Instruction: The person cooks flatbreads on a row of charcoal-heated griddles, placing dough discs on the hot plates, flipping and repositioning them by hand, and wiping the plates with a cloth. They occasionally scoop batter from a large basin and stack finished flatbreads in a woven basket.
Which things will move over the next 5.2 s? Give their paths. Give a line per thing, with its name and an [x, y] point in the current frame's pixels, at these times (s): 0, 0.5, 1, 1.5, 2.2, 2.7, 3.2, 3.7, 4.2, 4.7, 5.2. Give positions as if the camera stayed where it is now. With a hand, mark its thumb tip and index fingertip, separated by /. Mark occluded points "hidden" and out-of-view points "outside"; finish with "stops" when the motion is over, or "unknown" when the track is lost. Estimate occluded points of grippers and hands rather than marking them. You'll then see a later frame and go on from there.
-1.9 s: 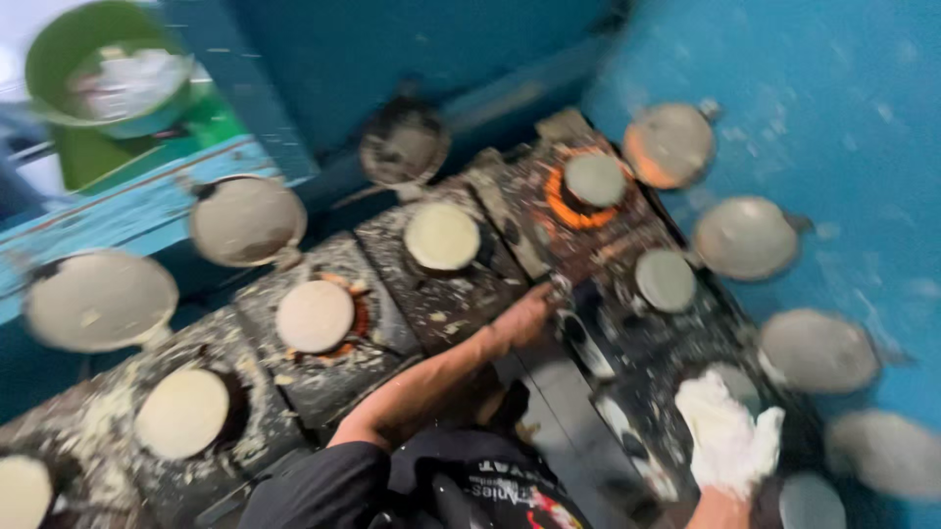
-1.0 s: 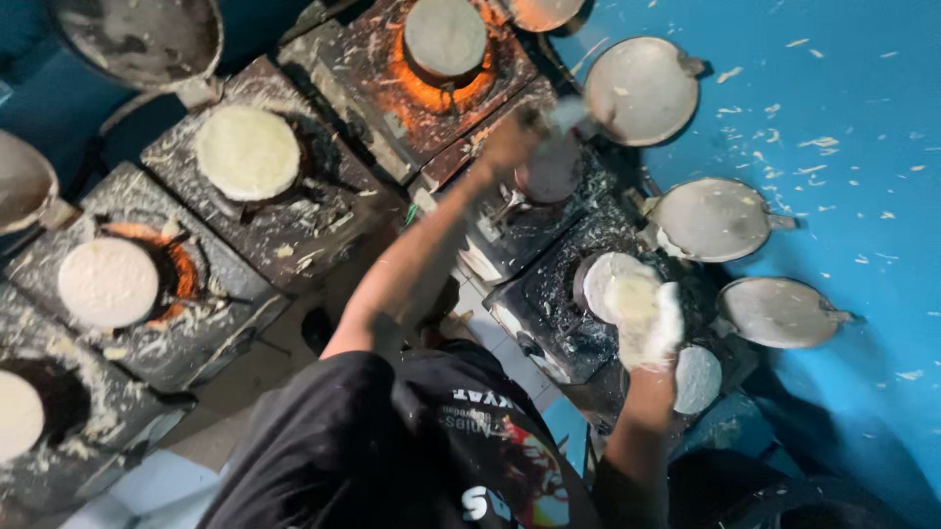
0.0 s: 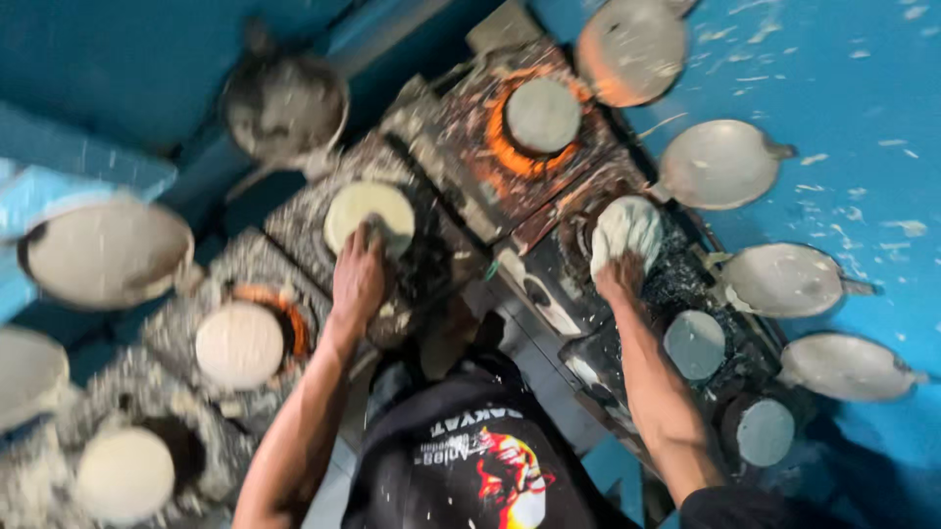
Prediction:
stack of thin flatbreads: [369, 219] [366, 229] [354, 234] [354, 234] [371, 228] [374, 224] [367, 227] [366, 226] [236, 248] [244, 323] [242, 319]
thin round flatbread: [543, 115] [543, 115] [541, 120] [491, 79] hidden hidden hidden hidden hidden hidden hidden
lump of sticky white dough: [626, 232] [613, 241] [689, 248] [675, 215] [547, 120] [565, 111] [536, 107] [589, 99] [421, 211] [385, 214] [364, 220]
left hand: [390, 261]/[384, 229] [393, 240]/[363, 206] [557, 168]/[546, 132] [488, 84]/[481, 63] [405, 275]/[386, 244] [400, 261]/[390, 244] [396, 279]/[380, 246] [392, 268]/[382, 243] [236, 296]/[223, 280] [280, 366]/[259, 343] [275, 359]/[258, 344]
right hand: [602, 241]/[612, 231] [595, 239]/[603, 233] [692, 222]/[682, 220] [676, 189]/[667, 190] [538, 139]/[552, 129] [538, 101]/[556, 84] [511, 109]/[515, 83] [596, 54]/[579, 44] [406, 222]/[394, 224] [379, 243]/[379, 237] [336, 225]/[332, 214]

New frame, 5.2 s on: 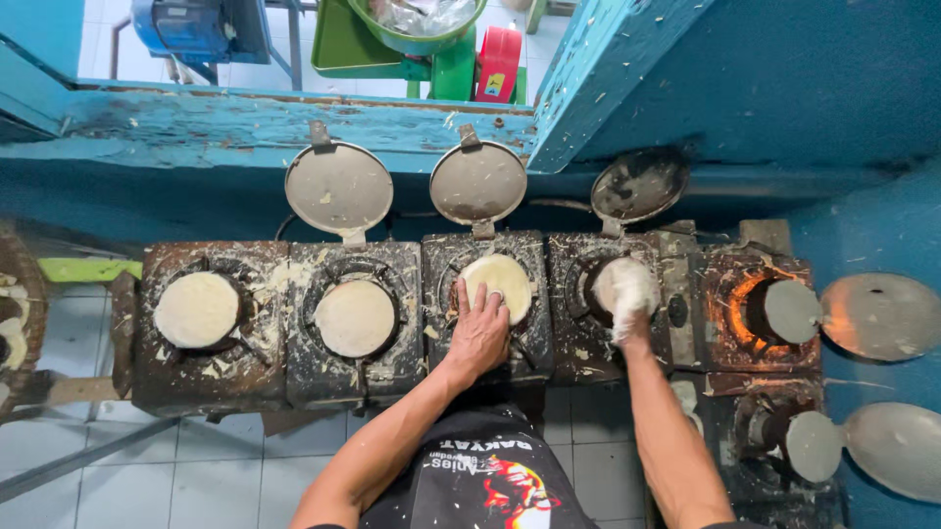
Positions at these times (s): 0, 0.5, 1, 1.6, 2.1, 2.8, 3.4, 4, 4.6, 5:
stack of thin flatbreads: [496, 288] [496, 286] [492, 290] [494, 292] [495, 290] [363, 293] [364, 315] stops
lump of sticky white dough: [628, 288] [646, 278] [630, 279] [727, 285] [702, 329] [569, 379] [527, 319] [507, 300] [482, 312] [448, 289]
left hand: [500, 331]/[499, 312] [505, 330]/[501, 303] [495, 336]/[500, 306] [492, 345]/[495, 315] [501, 321]/[494, 305] [364, 302]/[357, 284] [361, 346]/[368, 324] [363, 361]/[370, 342] [385, 367]/[374, 334] [384, 368]/[369, 332]
right hand: [606, 277]/[605, 268] [627, 263]/[632, 259] [607, 268]/[611, 258] [731, 258]/[712, 258] [739, 298]/[705, 305] [603, 355]/[566, 344] [510, 318]/[511, 317] [482, 309]/[491, 300] [460, 307]/[469, 286] [431, 284]/[441, 261]

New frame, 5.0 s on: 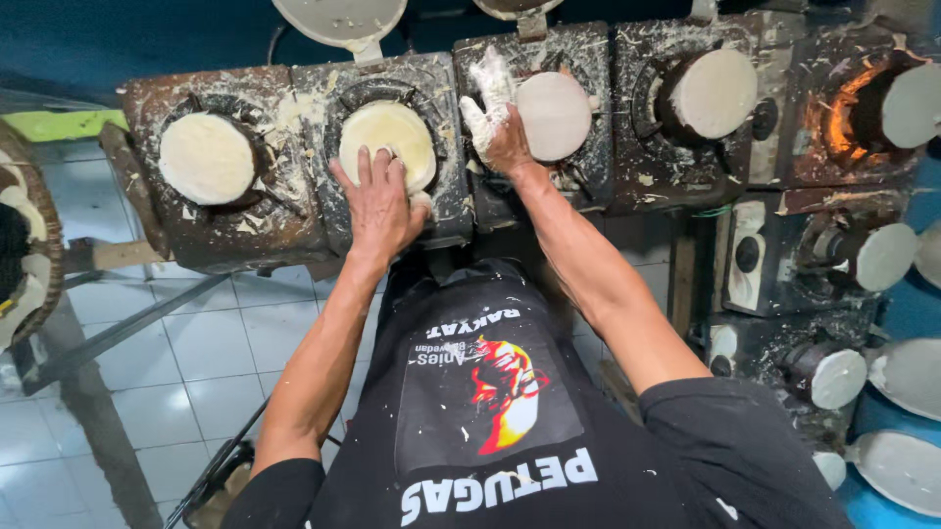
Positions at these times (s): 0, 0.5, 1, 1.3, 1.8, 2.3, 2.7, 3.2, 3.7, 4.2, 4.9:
stack of thin flatbreads: [388, 147] [324, 116] [207, 143] [209, 142] [206, 135] [206, 118] outside outside outside outside outside
lump of sticky white dough: [490, 100] [637, 152] [557, 243] [518, 262] [523, 245] [555, 268] [523, 218] [448, 194] [468, 215] [475, 220] [394, 241]
left hand: [422, 204]/[399, 164] [318, 135]/[302, 114] [241, 195]/[231, 166] [248, 195]/[229, 162] [244, 185]/[228, 149] [230, 151]/[213, 137] outside outside outside outside outside
right hand: [468, 95]/[478, 61] [678, 117]/[627, 127] [591, 214]/[558, 206] [572, 238]/[528, 218] [545, 200]/[500, 207] [614, 238]/[561, 232] [550, 162]/[510, 151] [477, 157]/[445, 156] [494, 175]/[466, 181] [495, 185]/[472, 181] [428, 218]/[385, 199]

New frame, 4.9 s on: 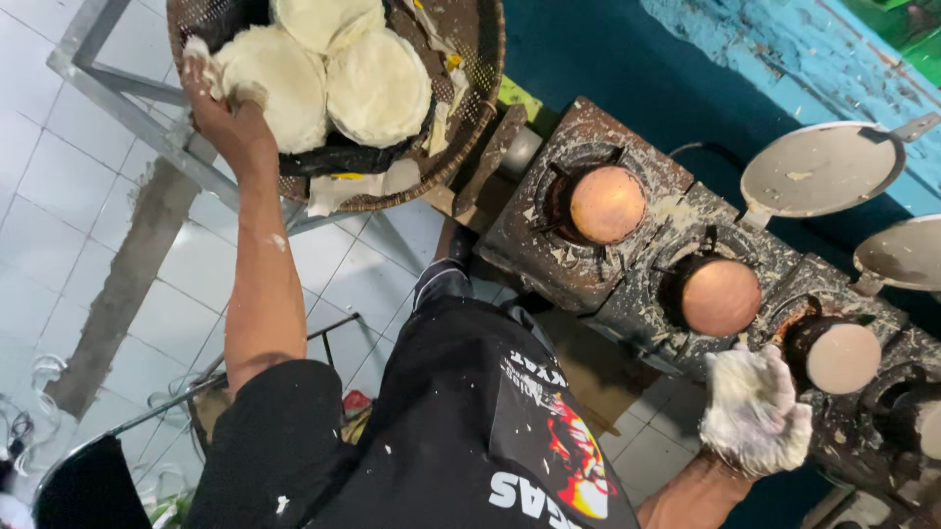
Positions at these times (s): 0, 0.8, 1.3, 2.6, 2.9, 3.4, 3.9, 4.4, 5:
stack of thin flatbreads: [265, 85] [257, 89] [276, 91] [288, 97] stops
lump of sticky white dough: [751, 404] [736, 399] [702, 307] [737, 390] [620, 241] [626, 220] [613, 210] [639, 221] [686, 231]
left hand: [246, 86]/[189, 42] [248, 117]/[252, 77] [293, 106]/[259, 66] [569, 288]/[588, 272] [516, 185]/[522, 175] [506, 176]/[518, 189] [516, 188]/[528, 206] [543, 178]/[557, 200] [539, 172]/[548, 192]
right hand: [816, 423]/[780, 377] [778, 397]/[745, 369] [663, 316]/[682, 318] [781, 375]/[750, 359] [616, 235]/[616, 220] [592, 233]/[596, 231] [613, 202]/[625, 184] [610, 202]/[625, 188] [697, 218]/[693, 194]

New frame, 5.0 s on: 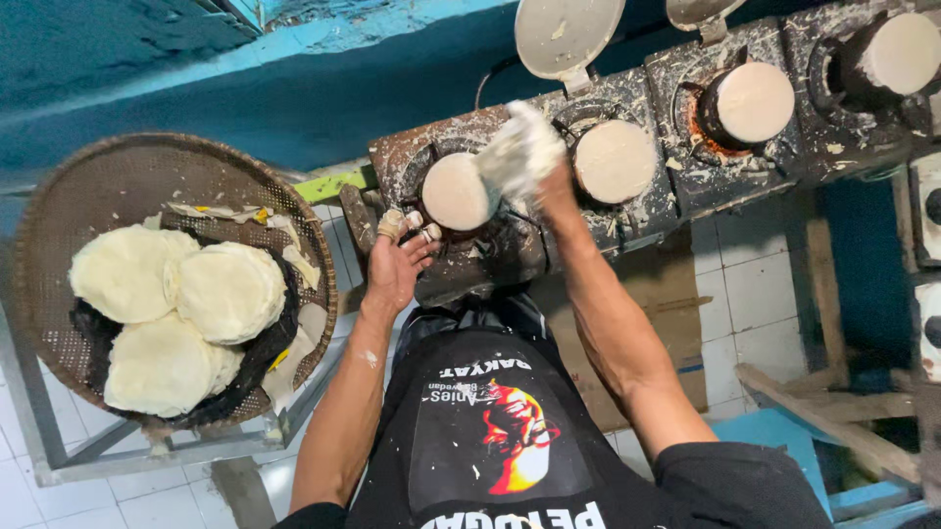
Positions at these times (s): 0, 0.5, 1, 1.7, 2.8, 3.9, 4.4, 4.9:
lump of sticky white dough: [520, 150] [533, 179] [759, 251] [911, 444] outside hidden hidden outside
left hand: [390, 219]/[419, 219] [380, 231]/[402, 224] [548, 261]/[545, 244] [783, 276]/[793, 276] outside outside outside outside
right hand: [511, 137]/[499, 120] [562, 158]/[534, 145] [803, 219]/[745, 209] outside/[921, 414] outside outside outside outside

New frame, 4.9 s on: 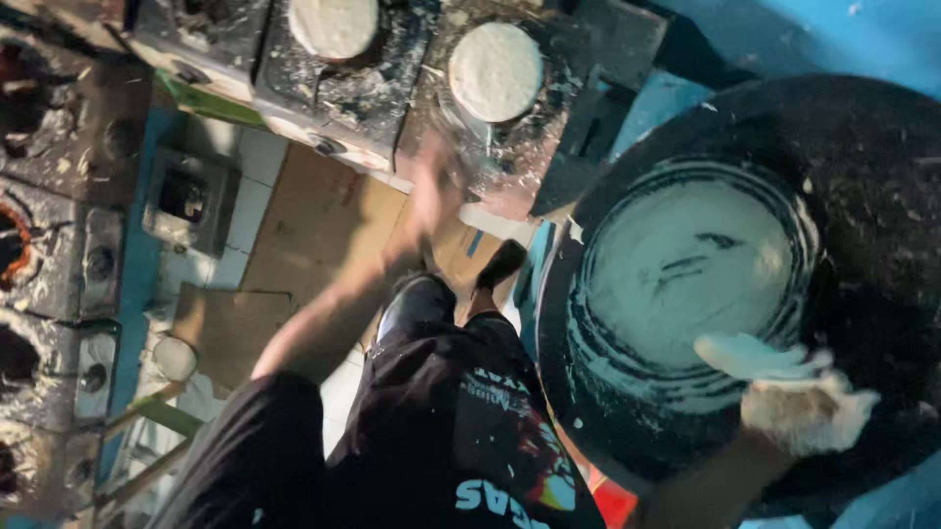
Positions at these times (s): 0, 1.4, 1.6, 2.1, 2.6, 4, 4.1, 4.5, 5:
thin round flatbread: [494, 71] [527, 88] [584, 90] [348, 6] [350, 14] [349, 15] [349, 16] outside outside
lump of sticky white dough: [779, 375] [586, 272] [557, 247] [520, 46] [549, 79] [545, 119] [558, 164] [520, 111] outside
left hand: [464, 160]/[467, 138] [493, 82]/[519, 76] [548, 67]/[573, 57] [337, 23]/[347, 13] [326, 47]/[335, 30] [372, 43]/[355, 11] [378, 58]/[363, 32] [328, 8]/outside outside
right hand: [870, 411]/[822, 370] [604, 270]/[592, 244] [573, 234]/[568, 214] [475, 60]/[489, 35] [533, 99]/[536, 94] [595, 90]/[565, 84] [618, 124]/[591, 106] [553, 73]/[541, 60] [301, 16]/outside

